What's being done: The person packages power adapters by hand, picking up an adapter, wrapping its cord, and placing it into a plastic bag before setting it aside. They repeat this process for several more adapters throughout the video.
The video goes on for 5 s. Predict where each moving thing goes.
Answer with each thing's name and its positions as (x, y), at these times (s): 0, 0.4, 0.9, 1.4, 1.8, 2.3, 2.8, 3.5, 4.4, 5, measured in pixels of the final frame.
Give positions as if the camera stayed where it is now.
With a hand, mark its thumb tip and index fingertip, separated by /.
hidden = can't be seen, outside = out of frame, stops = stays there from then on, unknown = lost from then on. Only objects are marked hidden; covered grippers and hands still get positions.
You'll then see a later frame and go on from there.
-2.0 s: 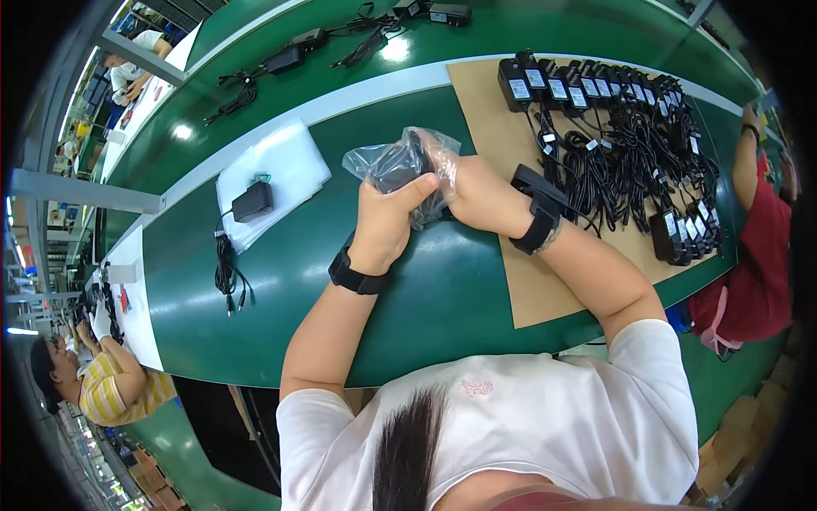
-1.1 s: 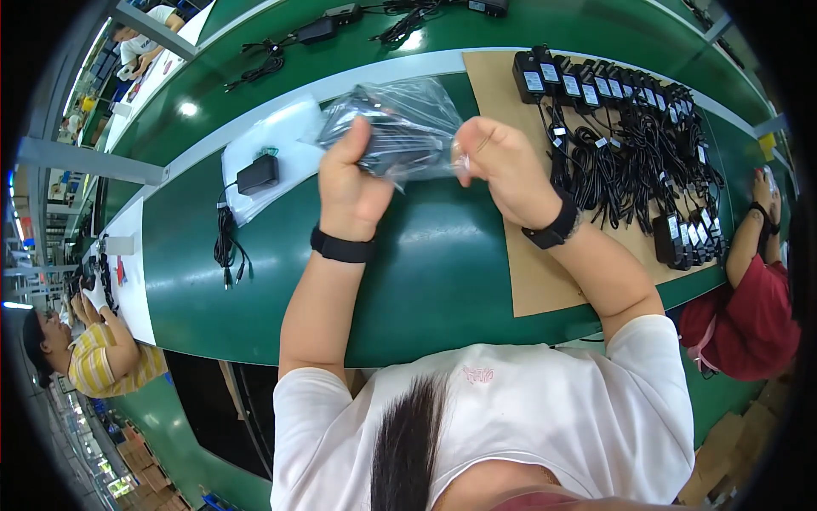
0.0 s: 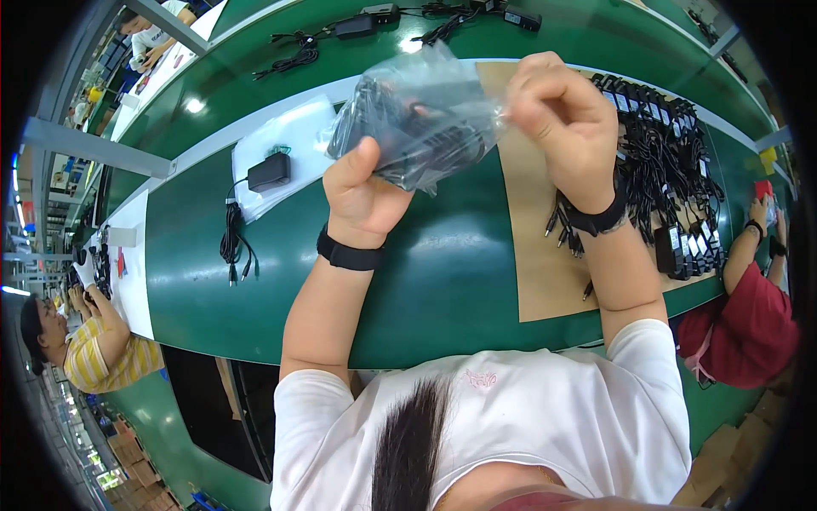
black power adapter in clear bag: (411, 125) (415, 135) (430, 131) (441, 132) (440, 124) (434, 132) (433, 140) (433, 165) (332, 41) (332, 41)
black power adapter with cord: (354, 26) (354, 26) (354, 26) (354, 26) (354, 26) (354, 26) (354, 26) (354, 26) (354, 26) outside
left hand: (353, 140)/(389, 89) (426, 148)/(419, 100) (439, 145)/(421, 115) (436, 113)/(419, 118) (406, 72)/(408, 97) (413, 94)/(420, 103) (419, 128)/(411, 150) (385, 129)/(384, 150) (409, 202)/(406, 206) (385, 185)/(389, 187)
right hand: (511, 113)/(510, 107) (464, 126)/(436, 96) (447, 127)/(431, 117) (446, 97)/(435, 91) (459, 60)/(437, 68) (454, 116)/(446, 115) (456, 127)/(432, 139) (439, 171)/(420, 146) (313, 36)/(310, 16) outside

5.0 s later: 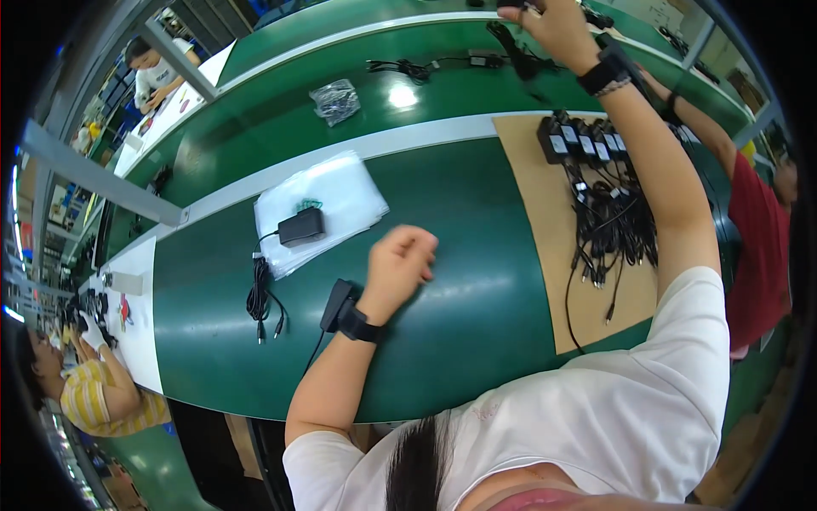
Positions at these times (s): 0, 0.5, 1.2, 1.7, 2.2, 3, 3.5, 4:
black power adapter with cord: (517, 10) (428, 163) (434, 189) (433, 185) (403, 203) (442, 200) (516, 144) (565, 118)
left hand: (427, 237)/(429, 240) (371, 129)/(403, 119) (464, 178)/(422, 154) (464, 178)/(418, 155) (452, 197)/(403, 173) (483, 194)/(427, 177) (388, 165)/(362, 164) (340, 161)/(322, 162)
right hand: (512, 12)/outside (503, 200)/(484, 134) (489, 190)/(466, 148) (471, 208)/(460, 151) (469, 219)/(468, 154) (485, 193)/(458, 171) (516, 151)/(524, 97) (554, 120)/(555, 81)

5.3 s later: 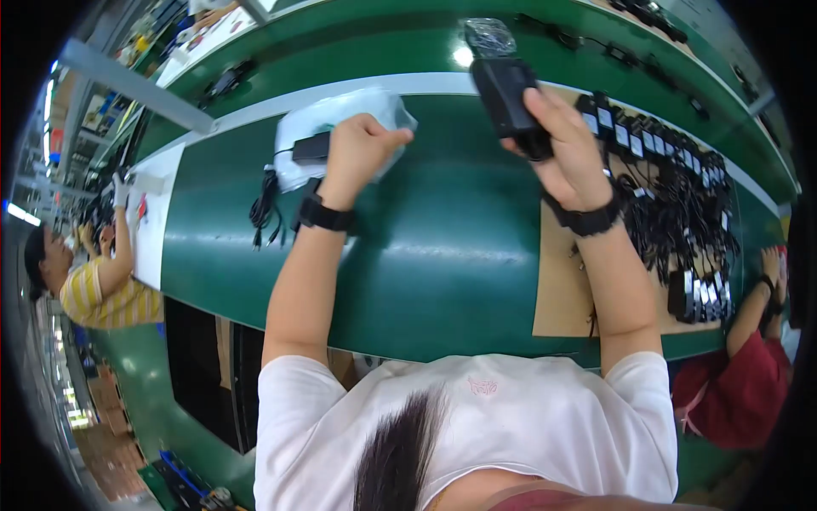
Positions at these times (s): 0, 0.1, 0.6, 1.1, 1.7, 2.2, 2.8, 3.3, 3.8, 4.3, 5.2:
black power adapter with cord: (508, 100) (491, 116) (474, 123) (460, 155) (430, 97) (402, 69) (395, 66) (372, 103) (355, 113) (313, 109) (341, 113)
clear plastic bag: (380, 128) (422, 134) (430, 147) (399, 115) (386, 75) (355, 54) (387, 59) (385, 112) (378, 115) (345, 100) (369, 105)
left hand: (404, 133)/(383, 143) (451, 151)/(423, 156) (440, 131)/(435, 136) (423, 117)/(426, 122) (445, 123)/(440, 115) (426, 111)/(419, 105) (367, 73)/(315, 55) (385, 106)/(396, 96) (370, 116)/(368, 94) (336, 114)/(325, 88) (366, 127)/(360, 89)
right hand: (531, 92)/(510, 81) (514, 100)/(490, 100) (484, 130)/(490, 96) (466, 164)/(448, 126) (449, 106)/(436, 80) (417, 106)/(422, 31) (400, 97)/(402, 39) (398, 132)/(388, 76) (396, 136)/(385, 87) (397, 121)/(403, 133) (415, 107)/(411, 102)

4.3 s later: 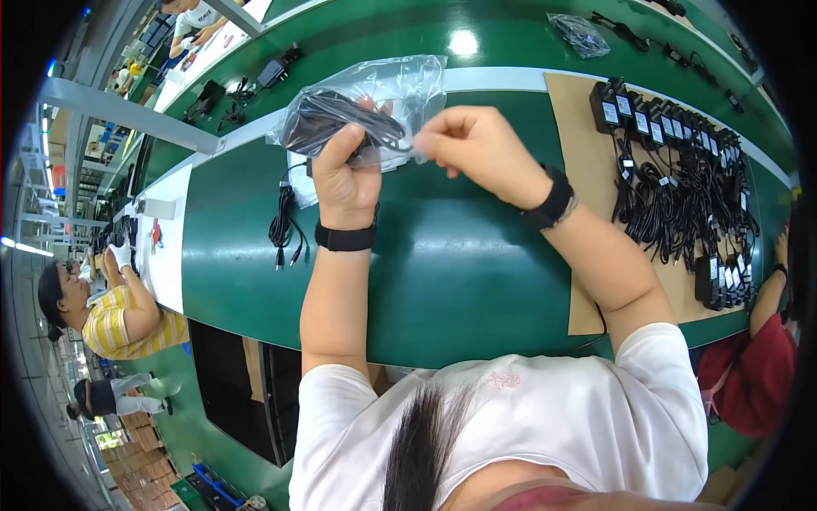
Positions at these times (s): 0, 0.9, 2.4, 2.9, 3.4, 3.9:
black power adapter with cord: (329, 125) (354, 129) (380, 128) (441, 109) (443, 138) (432, 133)
clear plastic bag: (364, 112) (382, 118) (402, 106) (447, 81) (435, 120) (436, 121)
left hand: (355, 129)/(340, 101) (391, 142)/(379, 100) (412, 128)/(391, 96) (445, 135)/(385, 95) (414, 122)/(416, 137) (408, 112)/(418, 111)
right hand: (422, 131)/(429, 143) (442, 116)/(436, 110) (439, 103)/(406, 105) (467, 73)/(471, 89) (441, 94)/(425, 115) (440, 117)/(430, 111)

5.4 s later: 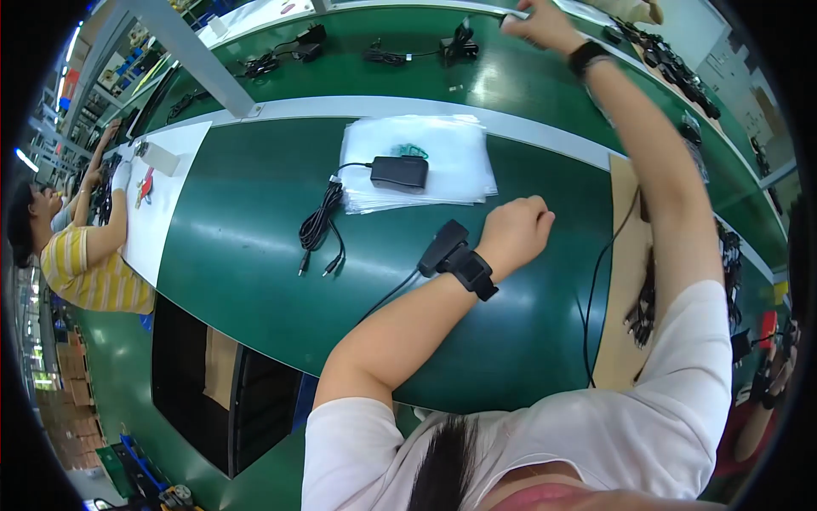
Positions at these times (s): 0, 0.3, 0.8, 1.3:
black power adapter with cord: (514, 20) (712, 117) (576, 115) (448, 67)
left hand: (550, 216)/(542, 217) (567, 183)/(559, 157) (598, 122)/(609, 125) (586, 109)/(573, 60)
right hand: (507, 31)/(516, 19) (715, 124)/(717, 83) (731, 143)/(717, 109) (557, 294)/(544, 206)

